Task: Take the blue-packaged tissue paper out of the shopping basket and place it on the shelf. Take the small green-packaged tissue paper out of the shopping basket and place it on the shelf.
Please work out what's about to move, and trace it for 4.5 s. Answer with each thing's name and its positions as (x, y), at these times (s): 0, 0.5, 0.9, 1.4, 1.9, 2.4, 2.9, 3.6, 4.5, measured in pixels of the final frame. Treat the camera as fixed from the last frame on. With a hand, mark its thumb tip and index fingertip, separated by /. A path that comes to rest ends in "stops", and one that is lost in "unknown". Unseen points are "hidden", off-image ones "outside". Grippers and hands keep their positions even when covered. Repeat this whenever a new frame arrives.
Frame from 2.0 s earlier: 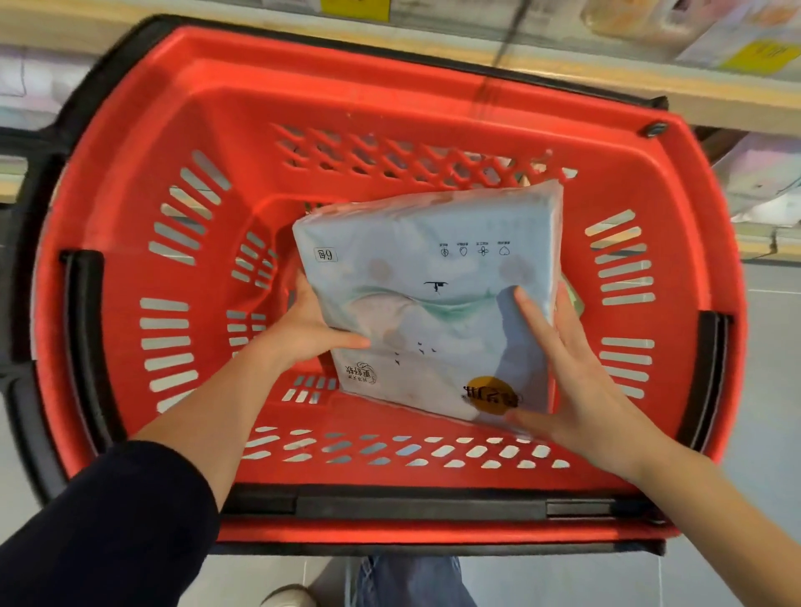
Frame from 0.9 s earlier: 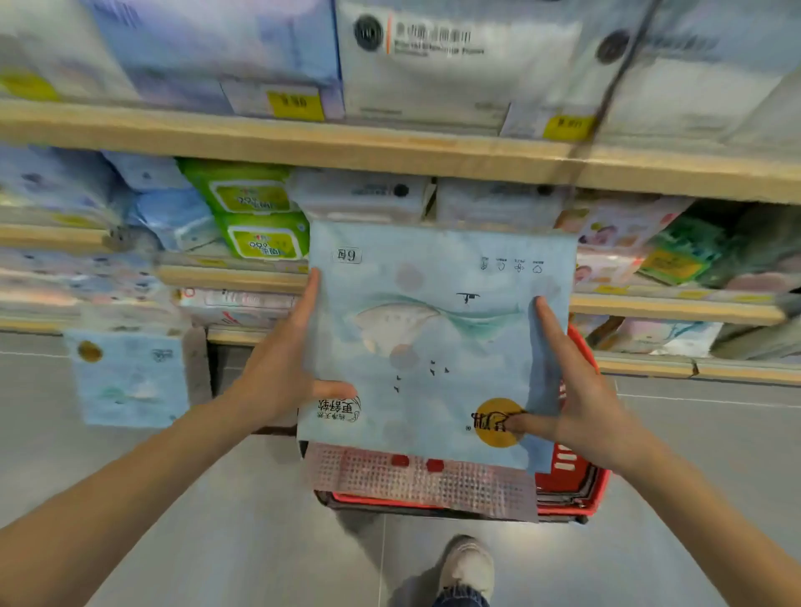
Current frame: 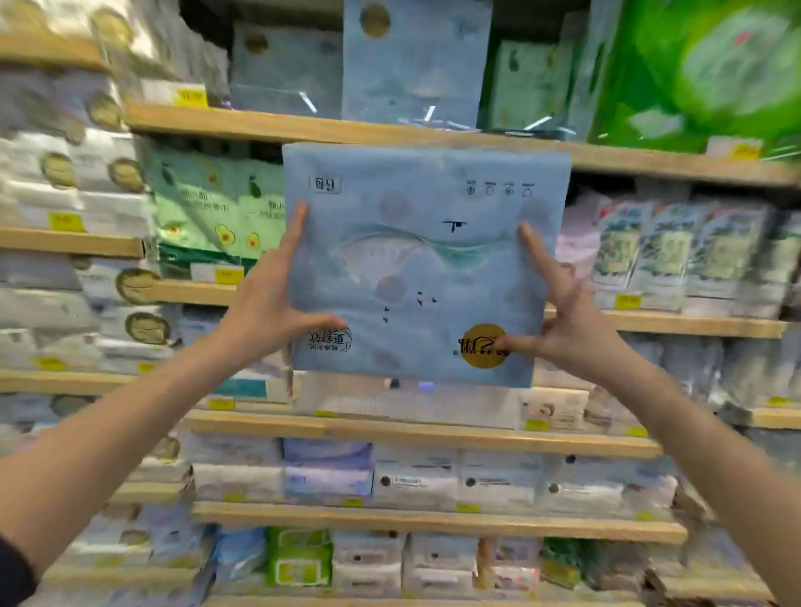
light blue tissue multipack: (422, 265) (442, 26) outside outside (409, 8) (412, 47) (411, 55) (421, 47) hidden
left hand: (359, 325)/(302, 197) (363, 112)/outside (368, 23)/outside (350, 19)/outside (361, 60)/outside (369, 84)/outside (370, 87)/outside (368, 89)/(352, 44) (429, 541)/(421, 500)
right hand: (492, 341)/(521, 224) (506, 143)/outside (492, 46)/outside (460, 35)/outside (459, 74)/outside (460, 97)/outside (459, 102)/(471, 8) (479, 100)/(494, 53) (538, 562)/(537, 515)

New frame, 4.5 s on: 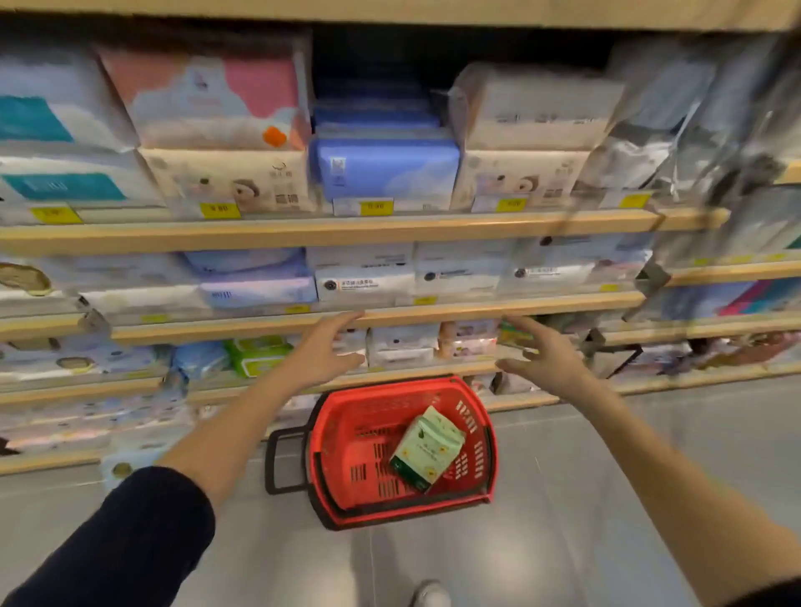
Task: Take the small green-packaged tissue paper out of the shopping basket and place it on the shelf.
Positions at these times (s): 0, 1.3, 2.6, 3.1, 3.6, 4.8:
small green avocado-print tissue pack: (427, 449) (431, 448) (456, 394) (490, 347) (584, 167) hidden
left hand: (371, 357)/(363, 313) (417, 469)/(409, 429) (434, 403)/(430, 375) (461, 374)/(448, 315) (518, 237)/(496, 120) unknown
right hand: (495, 364)/(500, 316) (443, 463)/(442, 443) (467, 418)/(469, 370) (509, 362)/(500, 311) (595, 220)/(615, 120) unknown

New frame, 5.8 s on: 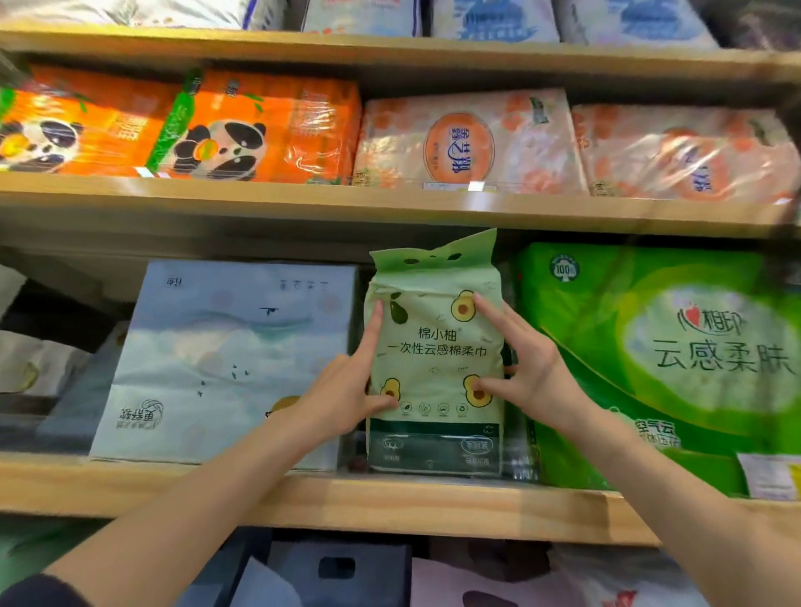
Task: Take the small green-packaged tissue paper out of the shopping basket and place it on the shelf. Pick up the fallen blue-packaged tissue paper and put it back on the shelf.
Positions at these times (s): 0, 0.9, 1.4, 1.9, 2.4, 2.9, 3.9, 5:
small green avocado-print tissue pack: (434, 360) (435, 366) (405, 372) stops
left hand: (403, 401)/(381, 296) (406, 405)/(389, 328) (223, 422)/(239, 363) unknown
right hand: (471, 383)/(474, 289) (467, 403)/(470, 323) (319, 447)/(351, 367) unknown

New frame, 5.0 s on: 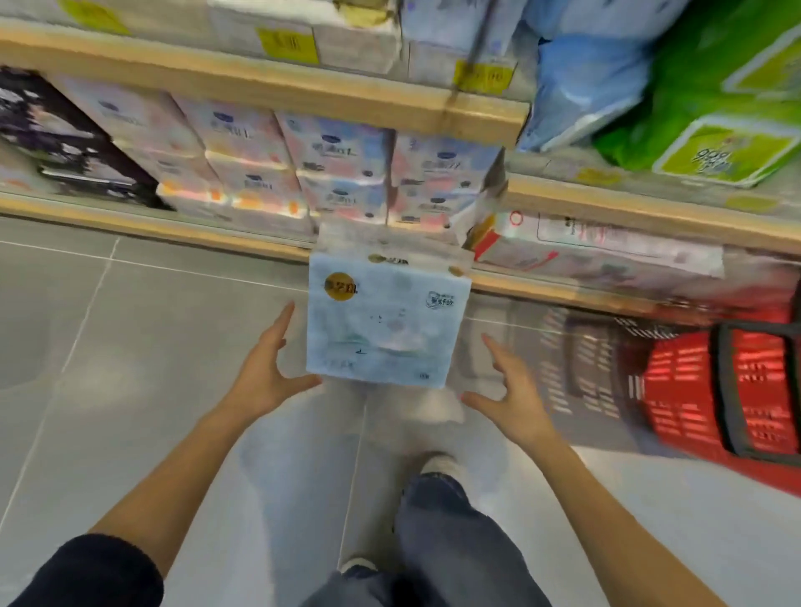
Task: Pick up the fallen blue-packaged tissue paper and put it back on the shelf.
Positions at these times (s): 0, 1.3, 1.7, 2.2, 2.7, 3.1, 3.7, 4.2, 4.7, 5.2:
light blue tissue multipack: (386, 319) (394, 298) hidden hidden hidden hidden hidden hidden hidden hidden
left hand: (324, 376)/(290, 301) (313, 374)/(236, 235) unknown
right hand: (459, 396)/(482, 337) (463, 375)/(547, 278) unknown

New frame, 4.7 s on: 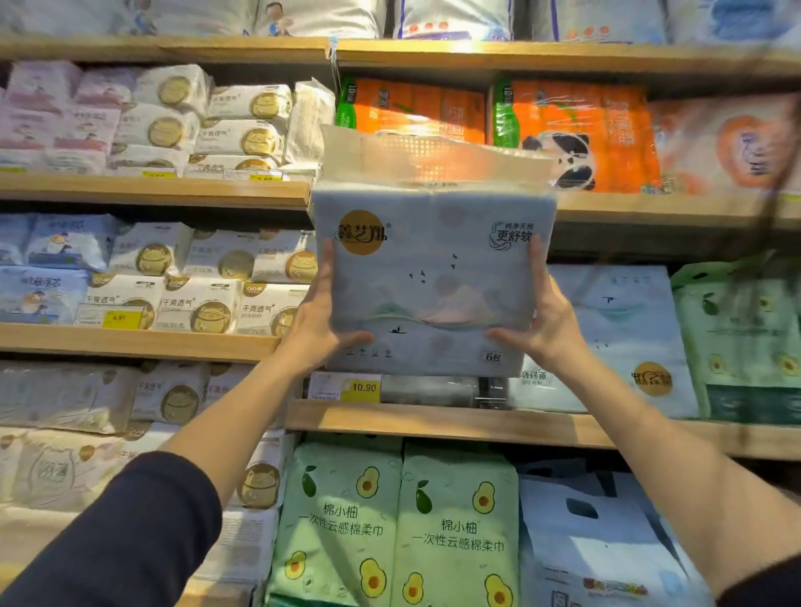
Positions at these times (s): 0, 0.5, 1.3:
light blue tissue multipack: (429, 278) (422, 315) (419, 318)
left hand: (385, 331)/(328, 230) (372, 358)/(333, 265) (373, 355)/(344, 268)
right hand: (482, 325)/(540, 224) (474, 357)/(511, 268) (471, 354)/(500, 276)

